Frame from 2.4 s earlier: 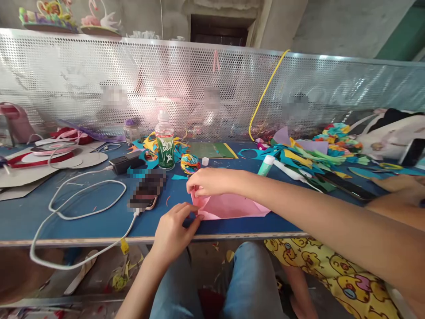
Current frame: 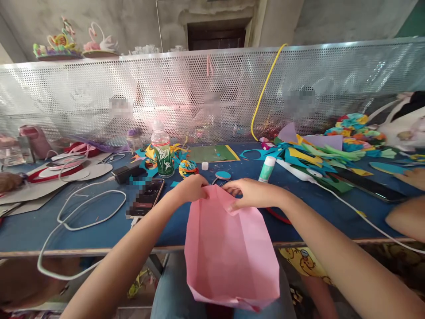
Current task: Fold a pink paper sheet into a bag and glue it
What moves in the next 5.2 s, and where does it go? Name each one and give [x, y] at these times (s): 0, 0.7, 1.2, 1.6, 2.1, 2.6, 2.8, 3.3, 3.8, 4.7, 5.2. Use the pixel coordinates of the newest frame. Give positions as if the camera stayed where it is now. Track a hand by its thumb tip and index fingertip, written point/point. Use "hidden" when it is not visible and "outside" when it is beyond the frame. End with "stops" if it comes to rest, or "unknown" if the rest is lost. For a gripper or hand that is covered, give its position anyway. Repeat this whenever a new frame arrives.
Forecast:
pink paper bag: [229, 248] [232, 259] [230, 260] [227, 256] [230, 253] [230, 246] [232, 239] [223, 217] [224, 212] stops
white and green glue stick: [267, 169] [267, 169] [267, 169] [267, 169] [267, 169] [260, 164] [237, 162] [218, 180] [214, 180] [216, 181] [211, 182]
left hand: [204, 195]/[205, 196] [212, 202]/[211, 200] [216, 205]/[212, 202] [213, 201]/[211, 198] [217, 202]/[213, 204] [217, 220]/[215, 217] [224, 210]/[220, 201] [215, 207]/[216, 202] [212, 223]/[213, 211] [211, 225]/[213, 212] [207, 228]/[207, 215]
right hand: [228, 208]/[217, 194] [224, 199]/[228, 203] [222, 203]/[224, 200] [222, 204]/[222, 200] [281, 178]/[261, 165] [257, 167]/[257, 163] [232, 162]/[236, 166] [218, 190]/[221, 189] [217, 192]/[218, 188] [220, 194]/[222, 190] [212, 193]/[217, 191]

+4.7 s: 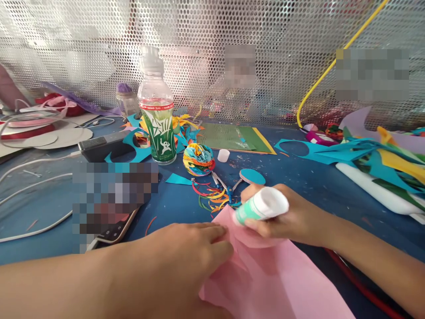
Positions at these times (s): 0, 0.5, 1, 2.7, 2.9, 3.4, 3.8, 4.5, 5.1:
pink paper bag: [269, 284] [266, 290] [273, 306] hidden outside outside outside outside outside
white and green glue stick: [259, 207] [248, 209] [236, 213] [323, 167] [332, 177] [339, 183] stops
left hand: outside/[237, 262] outside/[223, 268] outside/[225, 272] unknown
right hand: [254, 225]/[260, 219] [238, 221]/[247, 217] [225, 223]/[237, 221] [317, 182]/[298, 171] [317, 192]/[306, 183] [333, 215]/[315, 201] [283, 258]/[244, 217] [254, 243]/[253, 243] [256, 247]/[254, 246]

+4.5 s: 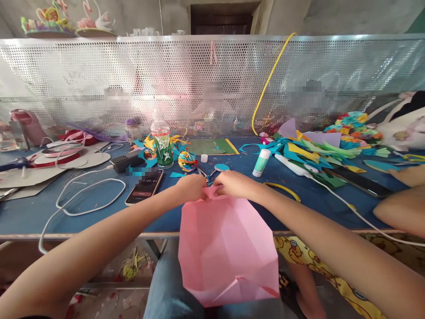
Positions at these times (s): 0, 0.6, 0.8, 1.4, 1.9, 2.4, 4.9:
pink paper bag: [227, 245] [237, 244] [232, 245] [229, 247] [227, 248] [223, 241] [199, 234]
left hand: [209, 199]/[202, 196] [211, 202]/[204, 194] [212, 200]/[205, 196] [210, 196]/[206, 195] [208, 196]/[206, 197] [203, 182]/[203, 182] unknown
right hand: [218, 192]/[219, 194] [219, 194]/[220, 196] [219, 192]/[219, 195] [219, 195]/[220, 197] [224, 196]/[220, 197] [224, 203]/[217, 188] [209, 192]/[209, 190]

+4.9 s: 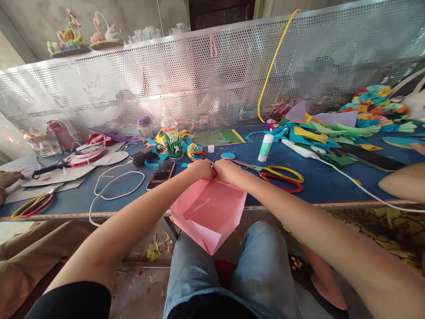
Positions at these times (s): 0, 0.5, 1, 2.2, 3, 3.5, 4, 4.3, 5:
pink paper bag: [209, 211] [213, 215] [216, 215] [194, 206] [201, 210] [199, 210] [200, 211] [203, 204] [222, 220]
right hand: [216, 176]/[216, 175] [214, 180]/[212, 177] [210, 179]/[212, 174] [222, 181]/[221, 184] [227, 191]/[228, 198] [229, 189]/[230, 194] [234, 195]/[234, 188] [237, 193]/[231, 185] [239, 175]/[230, 173]

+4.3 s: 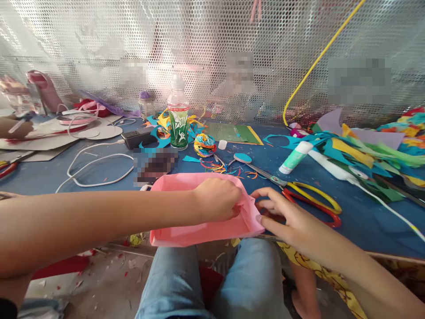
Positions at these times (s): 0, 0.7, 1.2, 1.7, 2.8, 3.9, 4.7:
pink paper bag: [205, 217] [232, 252] [270, 252] [266, 247] [302, 265] [267, 262] [263, 265]
white and green glue stick: [296, 158] [296, 158] [296, 158] [289, 146] [238, 182] [259, 175] [262, 175]
left hand: [235, 206]/[230, 205] [234, 187]/[231, 191] [227, 193]/[224, 194] [224, 189]/[222, 192] [223, 192]/[221, 197] [241, 195]/[240, 186] [239, 195]/[235, 189]
right hand: [258, 215]/[249, 200] [265, 190]/[249, 183] [312, 178]/[281, 162] [305, 162]/[283, 155] [234, 191]/[237, 191] [257, 181]/[249, 168] [258, 182]/[251, 167]

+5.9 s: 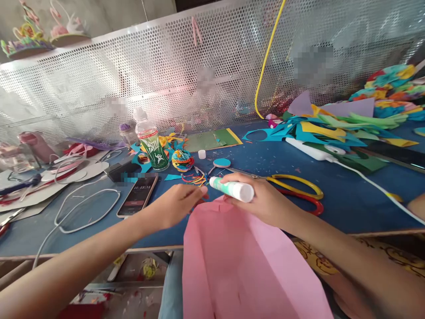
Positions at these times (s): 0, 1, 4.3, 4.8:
pink paper bag: [246, 268] [238, 272] outside outside
white and green glue stick: [232, 188] [224, 194] [235, 190] [236, 191]
left hand: [211, 193]/[209, 203] [210, 214]/[208, 211] [176, 281]/[187, 273] [155, 247]/[160, 249]
right hand: [230, 196]/[219, 182] [223, 202]/[212, 188] [233, 198]/[228, 181] [233, 198]/[228, 184]

